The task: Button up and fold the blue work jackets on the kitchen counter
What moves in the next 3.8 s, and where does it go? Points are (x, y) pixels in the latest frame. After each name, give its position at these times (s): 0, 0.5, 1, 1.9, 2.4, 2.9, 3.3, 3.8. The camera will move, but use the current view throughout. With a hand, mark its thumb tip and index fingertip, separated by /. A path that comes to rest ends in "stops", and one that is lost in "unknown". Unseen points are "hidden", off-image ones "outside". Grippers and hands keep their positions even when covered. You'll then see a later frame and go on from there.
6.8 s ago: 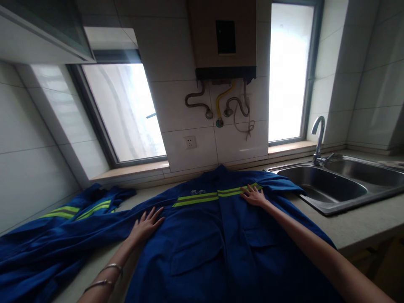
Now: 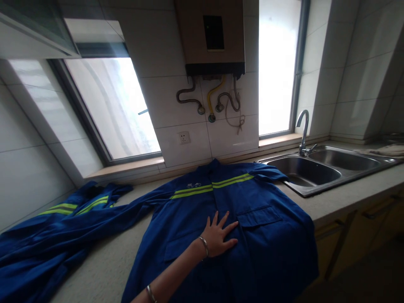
left hand: (239, 242)/(239, 221) (206, 202)/(203, 194) (186, 199)/(184, 193) (171, 218)/(173, 208) (229, 228)/(230, 210) (225, 229)/(229, 215) (194, 214)/(194, 204) (185, 216)/(188, 208)

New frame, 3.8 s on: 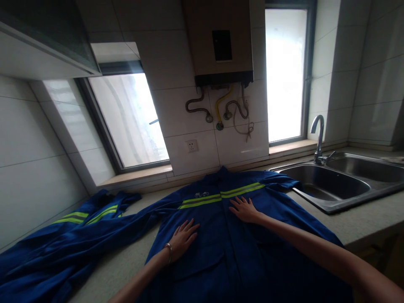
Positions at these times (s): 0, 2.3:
left hand: (194, 231)/(197, 221) (125, 202)/(123, 197)
right hand: (231, 207)/(231, 199) (259, 193)/(257, 187)

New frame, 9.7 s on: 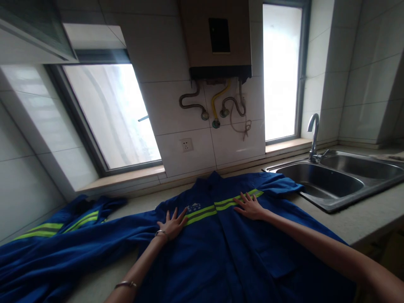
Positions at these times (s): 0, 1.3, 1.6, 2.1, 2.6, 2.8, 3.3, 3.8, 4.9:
left hand: (186, 217)/(186, 208) (196, 211)/(199, 207) (202, 204)/(204, 203) (196, 201)/(197, 200) unknown
right hand: (235, 208)/(235, 199) (226, 177)/(228, 174) (211, 181)/(211, 179) (224, 182)/(224, 179) (232, 182)/(229, 184) (233, 181)/(230, 183) (230, 186)/(229, 183) unknown

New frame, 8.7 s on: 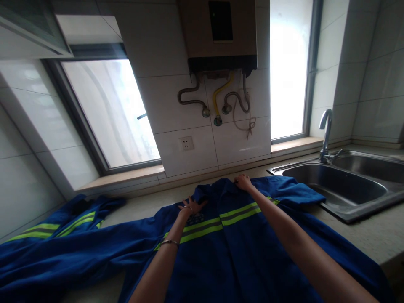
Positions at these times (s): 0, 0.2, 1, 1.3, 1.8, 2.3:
left hand: (206, 202)/(198, 198) (201, 200)/(196, 197) (214, 205)/(212, 198) (208, 209)/(212, 208) (223, 204)/(216, 197) (226, 208)/(226, 198)
right hand: (236, 183)/(236, 181) (239, 182)/(239, 181) (221, 192)/(227, 185) (221, 191)/(227, 184) (222, 192)/(227, 184) (226, 188)/(228, 185)

